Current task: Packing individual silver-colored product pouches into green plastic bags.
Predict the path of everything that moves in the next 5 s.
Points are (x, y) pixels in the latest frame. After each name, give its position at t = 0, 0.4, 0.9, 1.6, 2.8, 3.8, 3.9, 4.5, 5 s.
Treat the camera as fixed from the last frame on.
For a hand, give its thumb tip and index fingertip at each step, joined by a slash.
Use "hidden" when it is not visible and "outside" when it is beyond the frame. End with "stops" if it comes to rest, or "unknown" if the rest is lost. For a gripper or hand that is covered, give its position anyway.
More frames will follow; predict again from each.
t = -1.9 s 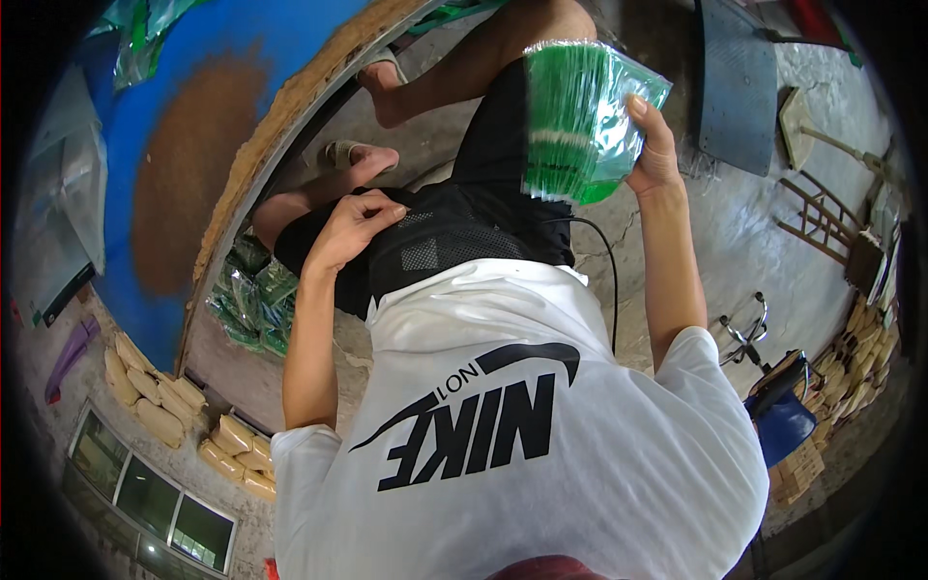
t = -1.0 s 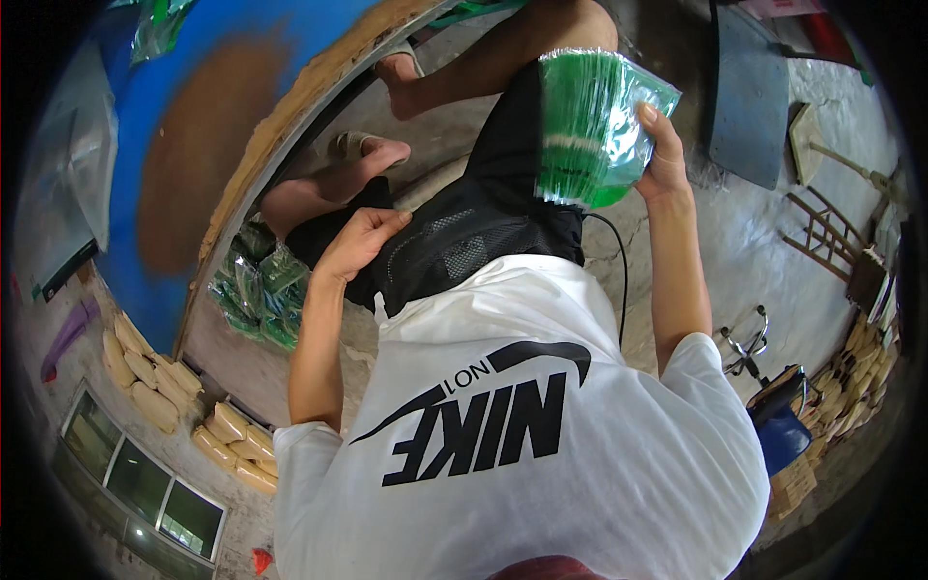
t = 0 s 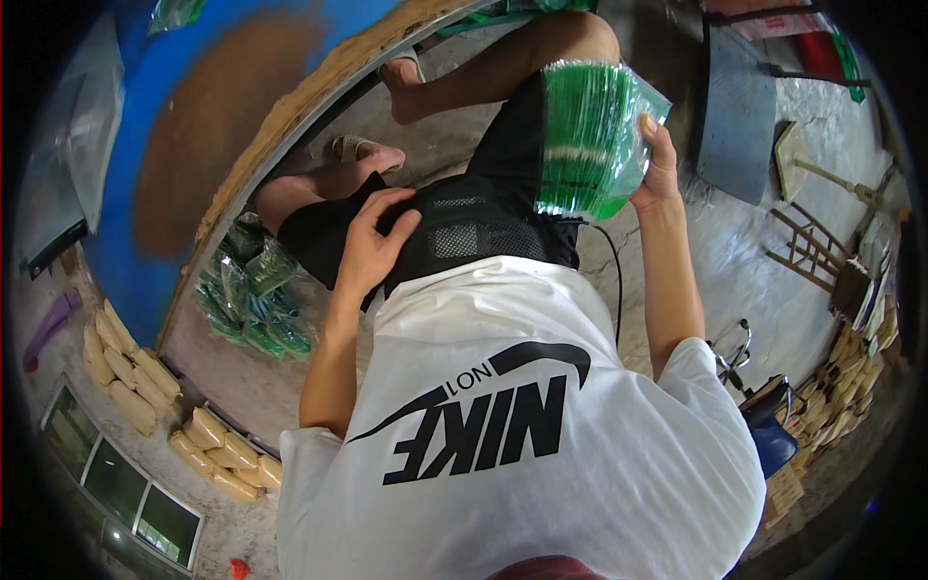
thick stack of green pouches: (597, 139) (587, 139) (595, 142) (595, 148) (549, 148) (453, 173) (438, 178) (188, 262) (150, 163)
large clear plastic bag: hidden hidden hidden hidden (133, 100) (67, 170) (75, 200) (148, 236) (156, 181)
left hand: (412, 210)/(408, 194) (448, 263)/(438, 200) (448, 263)/(440, 198) (461, 262)/(457, 191) (120, 122)/(120, 130) unknown
right hand: (643, 116)/(603, 103) (636, 113)/(594, 100) (647, 119)/(603, 104) (642, 131)/(610, 115) (583, 116)/(548, 110) (468, 147)/(436, 108) (448, 156)/(413, 115) (166, 282)/(155, 213) (124, 162)/(140, 144)

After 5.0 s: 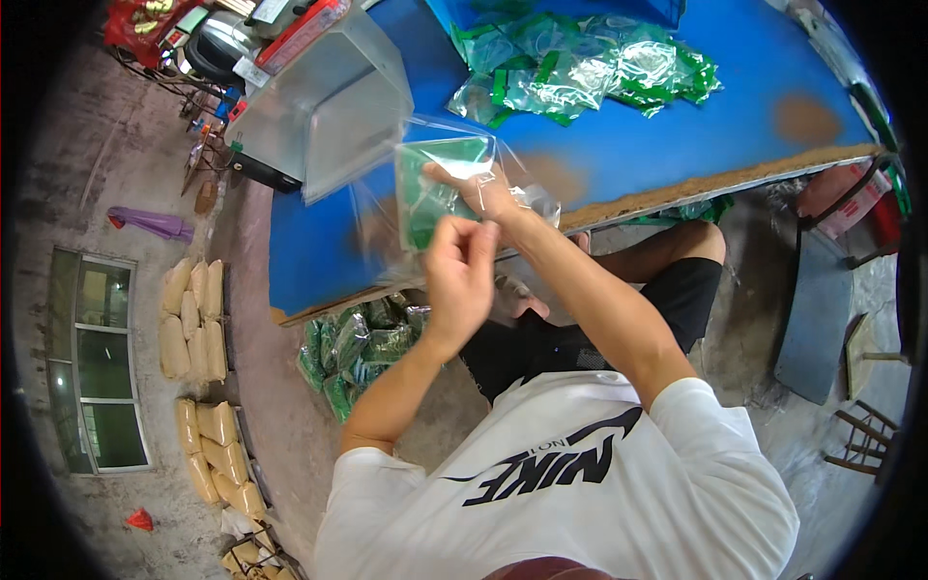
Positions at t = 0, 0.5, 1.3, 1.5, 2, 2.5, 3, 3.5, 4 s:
thick stack of green pouches: (439, 188) (435, 231) (514, 230) (507, 240) (487, 218) (486, 204) (472, 208) (462, 180) (444, 202)
large clear plastic bag: (452, 200) (470, 233) (546, 231) (541, 239) (536, 228) (529, 220) (514, 234) (496, 209) (472, 241)
left hand: (489, 227)/(483, 238) (461, 114)/(451, 94) (345, 243)/(331, 241) (417, 235)/(450, 216) (427, 215)/(455, 204) (446, 226)/(457, 211) (435, 243)/(445, 230) (400, 185)/(396, 168) (461, 232)/(450, 192)
right hand: (430, 172)/(434, 172) (423, 223)/(417, 194) (509, 209)/(512, 212) (509, 211)/(510, 213) (552, 158)/(505, 181) (534, 161)/(477, 177) (514, 182)/(490, 198) (504, 202)/(505, 196) (572, 64)/(589, 22)

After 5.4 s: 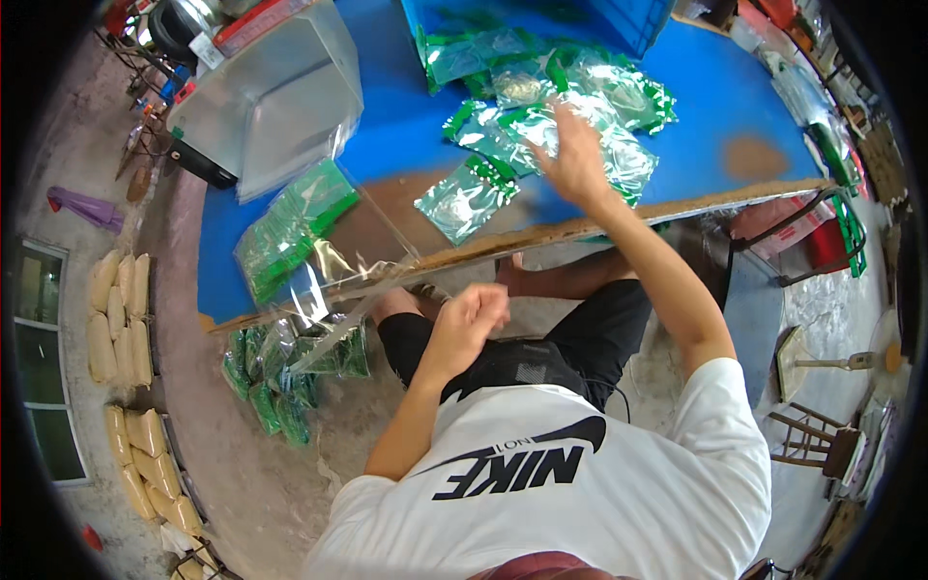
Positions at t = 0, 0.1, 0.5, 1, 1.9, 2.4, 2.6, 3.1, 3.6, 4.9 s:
fanned bunch of green-topped pouches: (465, 199) (454, 200) (445, 250) (453, 257) (468, 261) (473, 259) (490, 262) (478, 263) (475, 251) (465, 278)
loose pile of green and silver pouches: (558, 104) (560, 106) (567, 105) (564, 108) (576, 111) (577, 104) (575, 94) (577, 89) (571, 95) (558, 97)
left hand: (495, 293)/(502, 292) (456, 300)/(486, 314) (463, 282)/(464, 279) (463, 284)/(461, 275) (480, 286)/(478, 273) (478, 288)/(478, 273) (495, 291)/(499, 275) (479, 282)/(482, 267) (480, 284)/(481, 266) (480, 306)/(475, 278)
right hand: (525, 142)/(548, 103) (474, 238)/(474, 187) (481, 161)/(492, 140) (541, 171)/(551, 141) (524, 182)/(527, 160) (625, 166)/(639, 127) (574, 195)/(604, 158) (563, 171)/(572, 144) (596, 176)/(585, 161) (530, 154)/(558, 134)

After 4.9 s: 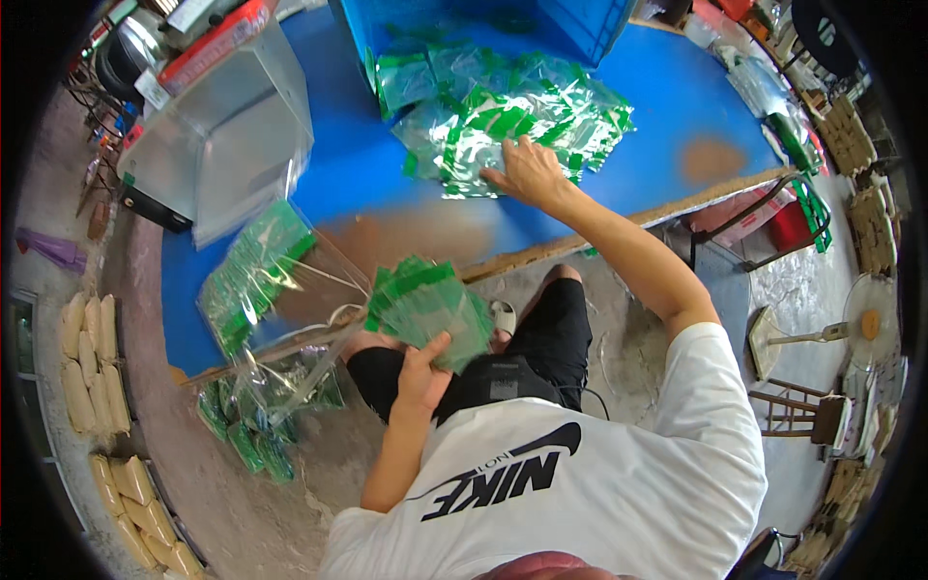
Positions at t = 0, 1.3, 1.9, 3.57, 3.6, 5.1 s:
fanned bunch of green-topped pouches: (429, 312) (415, 299) (403, 305) (412, 311) stops
left hand: (447, 338)/(440, 310) (428, 330)/(423, 304) (415, 341)/(413, 316) (417, 353)/(420, 326) (419, 349)/(422, 324) (444, 345)/(432, 311)
right hand: (485, 178)/(512, 154) (454, 222)/(452, 224) (446, 171)/(452, 144) (464, 277)/(460, 249) (460, 292)/(454, 266) (446, 356)/(428, 288)

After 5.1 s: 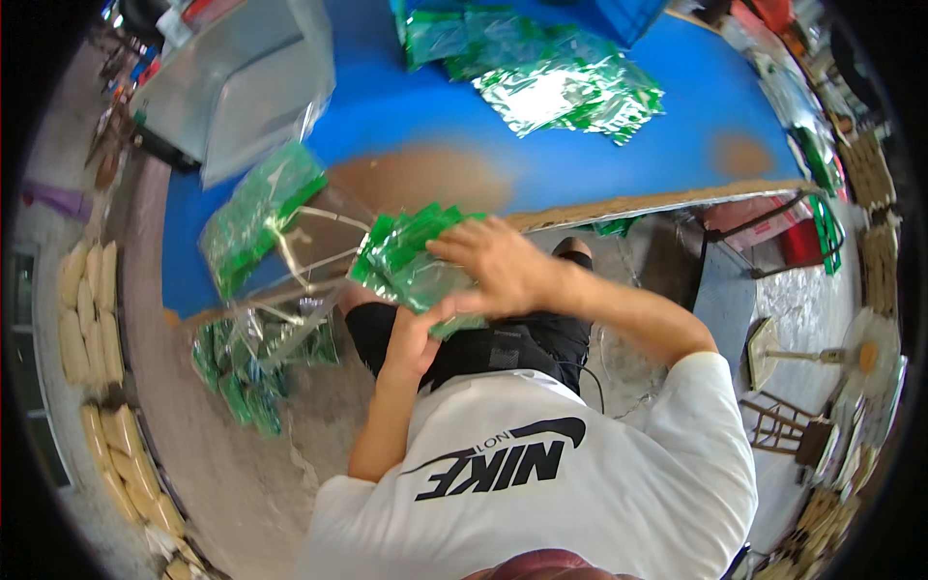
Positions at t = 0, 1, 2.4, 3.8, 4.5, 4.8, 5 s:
fanned bunch of green-topped pouches: (420, 265) (409, 253) (401, 267) (409, 274) (402, 278) stops
left hand: (449, 303)/(440, 267) (406, 300)/(409, 275) (409, 306)/(403, 278) (412, 322)/(417, 291) (394, 331)/(405, 292) (388, 337)/(410, 297) (386, 345)/(405, 301)
right hand: (450, 313)/(439, 241) (470, 151)/(471, 148) (445, 177)/(446, 180) (491, 209)/(501, 171) (454, 240)/(455, 193) (473, 246)/(461, 222) (510, 176)/(510, 170)

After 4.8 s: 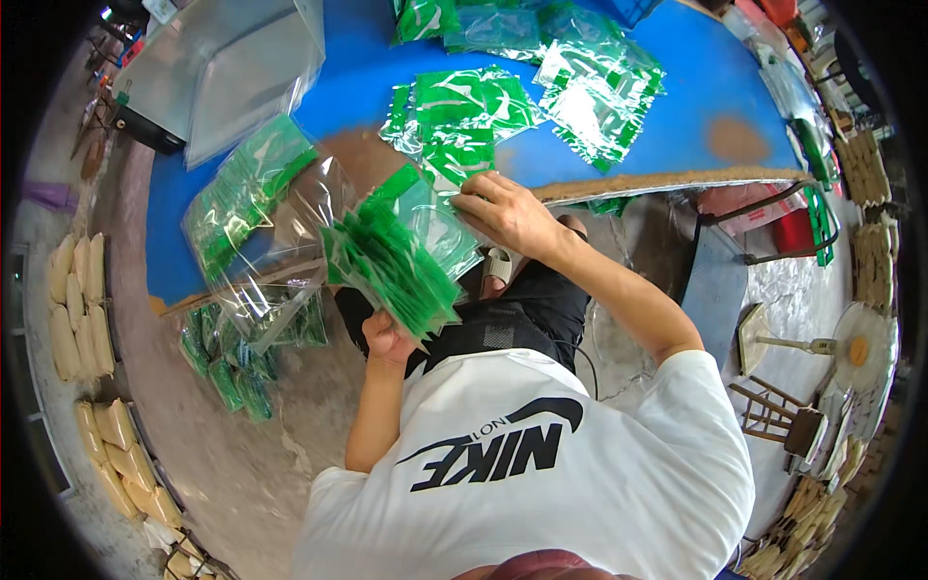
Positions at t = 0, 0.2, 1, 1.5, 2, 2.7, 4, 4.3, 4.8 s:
fanned bunch of green-topped pouches: (399, 257) (398, 258) (406, 250) (391, 269) (361, 149) (408, 134) (410, 172) (416, 196) (393, 245)
left hand: (380, 318)/(402, 276) (378, 326)/(398, 280) (386, 313)/(405, 266) (354, 322)/(381, 276) (392, 215)/(370, 166) (429, 176)/(350, 106) (434, 223)/(415, 167) (403, 232)/(415, 190) (386, 245)/(414, 232)
right hand: (469, 222)/(457, 197) (510, 150)/(510, 144) (458, 246)/(458, 219) (455, 181)/(457, 162) (446, 129)/(445, 77) (426, 194)/(443, 109) (503, 197)/(578, 39) (438, 257)/(495, 158) (473, 293)/(486, 251)

